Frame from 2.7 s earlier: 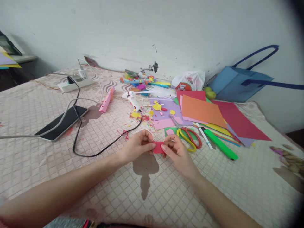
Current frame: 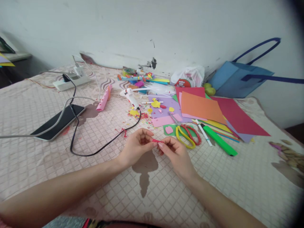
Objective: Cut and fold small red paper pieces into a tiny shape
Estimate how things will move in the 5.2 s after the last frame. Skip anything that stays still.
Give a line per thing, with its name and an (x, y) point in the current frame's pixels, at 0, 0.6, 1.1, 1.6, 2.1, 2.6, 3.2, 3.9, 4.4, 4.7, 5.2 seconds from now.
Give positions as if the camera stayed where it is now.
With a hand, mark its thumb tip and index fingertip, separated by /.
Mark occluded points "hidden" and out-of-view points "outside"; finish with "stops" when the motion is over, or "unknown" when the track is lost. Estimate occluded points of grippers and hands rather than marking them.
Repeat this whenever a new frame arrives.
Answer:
small red paper piece: (157, 141) (158, 141) (157, 141) (157, 142) (157, 142) (157, 144) (156, 146) (155, 144) (158, 145) (158, 146) (155, 147)
left hand: (159, 144)/(153, 137) (159, 142)/(154, 147) (159, 143)/(154, 147) (159, 143)/(155, 147) (158, 143)/(154, 148) (159, 144)/(154, 149) (160, 147)/(153, 152) (160, 150)/(155, 152) (157, 142)/(153, 147) (158, 145)/(154, 149) (158, 151)/(153, 153)
right hand: (160, 143)/(160, 147) (160, 144)/(160, 146) (160, 143)/(162, 148) (160, 143)/(162, 148) (160, 143)/(161, 148) (159, 142)/(161, 149) (160, 145)/(163, 151) (160, 144)/(162, 151) (157, 146)/(160, 152) (155, 149)/(157, 152) (158, 147)/(159, 152)

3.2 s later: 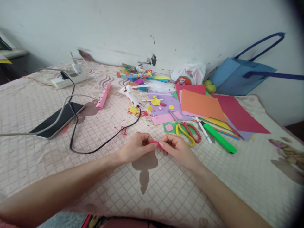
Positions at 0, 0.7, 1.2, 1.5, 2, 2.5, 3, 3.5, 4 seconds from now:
left hand: (160, 145)/(153, 150) (160, 148)/(155, 149) (157, 139)/(153, 145) (158, 143)/(154, 147) (158, 148)/(152, 151) (157, 143)/(154, 146) (159, 142)/(156, 143) stops
right hand: (160, 142)/(163, 148) (160, 142)/(162, 149) (157, 144)/(160, 150) (155, 147)/(157, 150) (158, 145)/(159, 149) stops

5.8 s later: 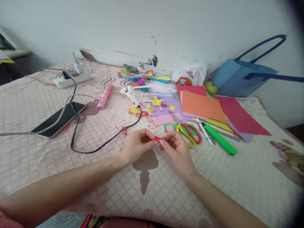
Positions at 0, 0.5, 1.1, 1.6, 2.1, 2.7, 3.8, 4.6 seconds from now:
left hand: (160, 143)/(155, 141) (159, 142)/(154, 135) (160, 142)/(156, 137) (159, 141)/(155, 137) (159, 141)/(155, 136) (158, 143)/(155, 136) (158, 140)/(154, 146) (156, 136)/(156, 141)
right hand: (161, 140)/(165, 139) (161, 141)/(163, 138) (160, 141)/(163, 138) (159, 141)/(161, 143) (160, 140)/(161, 145) (159, 142)/(162, 148) (160, 143)/(162, 149) (161, 141)/(161, 145)

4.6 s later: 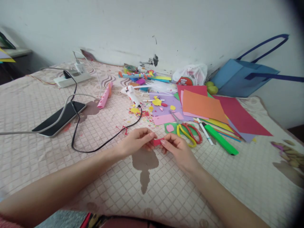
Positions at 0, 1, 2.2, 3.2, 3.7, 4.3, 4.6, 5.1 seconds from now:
left hand: (157, 136)/(156, 141) (156, 136)/(156, 145) (158, 136)/(155, 140) (156, 135)/(154, 139) (157, 136)/(155, 139) (157, 136)/(154, 139) (157, 138)/(155, 139) (157, 139)/(154, 134)
right hand: (161, 141)/(161, 145) (165, 137)/(165, 141) (162, 141)/(162, 136) (162, 140)/(164, 141) (164, 139)/(165, 137) (164, 140)/(165, 139) (163, 140)/(165, 139) (163, 141)/(165, 137)

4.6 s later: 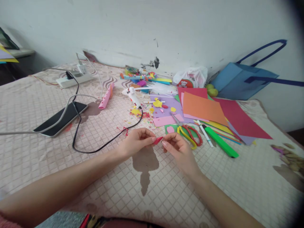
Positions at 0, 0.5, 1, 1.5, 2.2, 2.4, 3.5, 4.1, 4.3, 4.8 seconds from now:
small red paper piece: (158, 141) (158, 141) (158, 143) (157, 143) (156, 143) (156, 144) (155, 145) (155, 147) (157, 146) (157, 145)
left hand: (158, 139)/(155, 140) (157, 141)/(154, 136) (159, 142)/(156, 136) (158, 140)/(156, 134) (158, 139)/(156, 135) (158, 139)/(155, 136) (157, 141)/(156, 136) (159, 144)/(157, 138) (160, 142)/(158, 138) (160, 146)/(158, 143)
right hand: (164, 142)/(165, 140) (163, 142)/(165, 138) (163, 143)/(164, 140) (162, 144)/(161, 142) (162, 144)/(163, 143) (163, 144)/(161, 144) (162, 146)/(159, 148) (163, 148)/(158, 147) (165, 145)/(160, 146) (165, 145)/(161, 145)

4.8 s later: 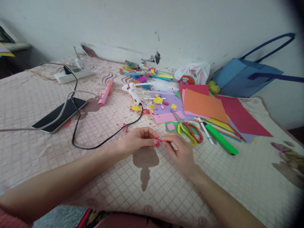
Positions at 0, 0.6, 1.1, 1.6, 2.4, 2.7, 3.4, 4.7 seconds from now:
left hand: (160, 143)/(159, 139) (155, 142)/(161, 143) (160, 145)/(159, 145) (161, 144)/(156, 149) (161, 142)/(155, 149) (160, 141)/(155, 149) (160, 145)/(156, 147) (159, 142)/(157, 145)
right hand: (165, 142)/(161, 142) (163, 143)/(161, 145) (162, 144)/(162, 147) (159, 145)/(161, 150) (161, 140)/(161, 147) (161, 140)/(162, 147) (160, 145)/(161, 149) (163, 145)/(155, 143)

